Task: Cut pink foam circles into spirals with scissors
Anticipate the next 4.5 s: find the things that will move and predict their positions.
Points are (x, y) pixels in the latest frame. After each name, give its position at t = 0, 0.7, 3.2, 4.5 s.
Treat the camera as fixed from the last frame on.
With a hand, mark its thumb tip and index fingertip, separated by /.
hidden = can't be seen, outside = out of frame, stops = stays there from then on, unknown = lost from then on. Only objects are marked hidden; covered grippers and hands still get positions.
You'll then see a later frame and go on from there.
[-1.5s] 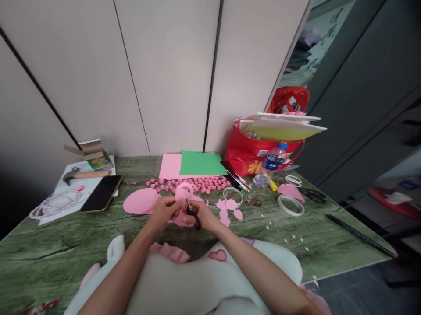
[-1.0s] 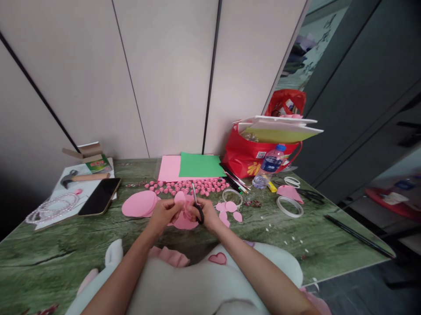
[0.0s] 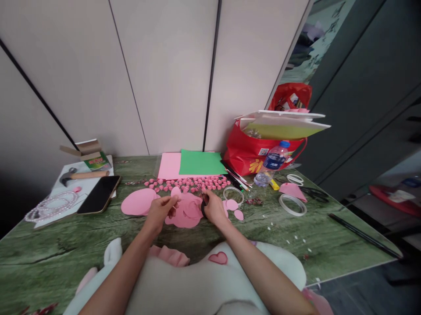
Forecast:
pink foam circle: (138, 201) (138, 201) hidden (148, 189)
right hand: (200, 205)/(201, 199) (198, 207)/(201, 199) (194, 212)/(194, 202) (197, 211)/(199, 202)

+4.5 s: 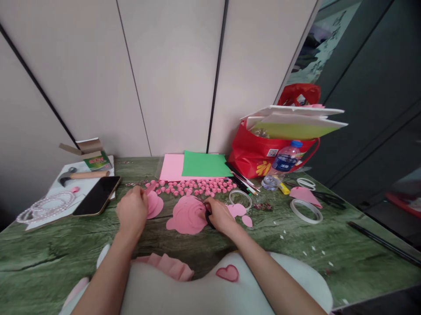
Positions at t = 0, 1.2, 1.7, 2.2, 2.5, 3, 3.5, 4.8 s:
black-handled scissors: (208, 213) (204, 208) (196, 216) (196, 218) (198, 217) (199, 218) (199, 218) (200, 214)
pink foam circle: (149, 189) (184, 191) (176, 187) (179, 189) stops
left hand: (145, 194)/(145, 195) (186, 199)/(184, 201) (184, 198)/(184, 202) (185, 199)/(184, 205) (188, 201)/(186, 210) (189, 203)/(187, 202) (191, 202)/(189, 210) (190, 201)/(188, 211)
right hand: (201, 215)/(204, 206) (192, 211)/(194, 204) (186, 231)/(186, 217) (184, 231)/(188, 215) (186, 228)/(189, 212) (186, 226)/(189, 213) (188, 225)/(191, 213) (189, 223)/(193, 214)

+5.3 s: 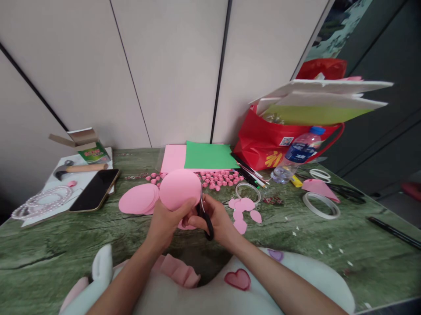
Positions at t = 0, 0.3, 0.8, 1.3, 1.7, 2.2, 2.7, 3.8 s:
left hand: (194, 201)/(192, 208) (194, 202)/(189, 215) (193, 200)/(187, 214) (191, 197)/(190, 212) (195, 201)/(191, 206) (195, 202)/(190, 208) (194, 202)/(189, 211) (192, 200)/(185, 215)

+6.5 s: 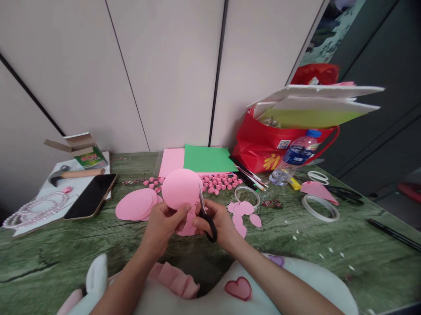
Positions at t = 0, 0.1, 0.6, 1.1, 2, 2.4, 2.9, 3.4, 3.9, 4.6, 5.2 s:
left hand: (191, 206)/(185, 220) (191, 205)/(188, 217) (189, 205)/(183, 220) (193, 207)/(187, 220) (191, 209)/(184, 217) (189, 204)/(187, 210) (192, 208)/(185, 219) (190, 209)/(185, 215) (190, 207)/(185, 214) (190, 205)/(183, 219) (193, 207)/(184, 221)

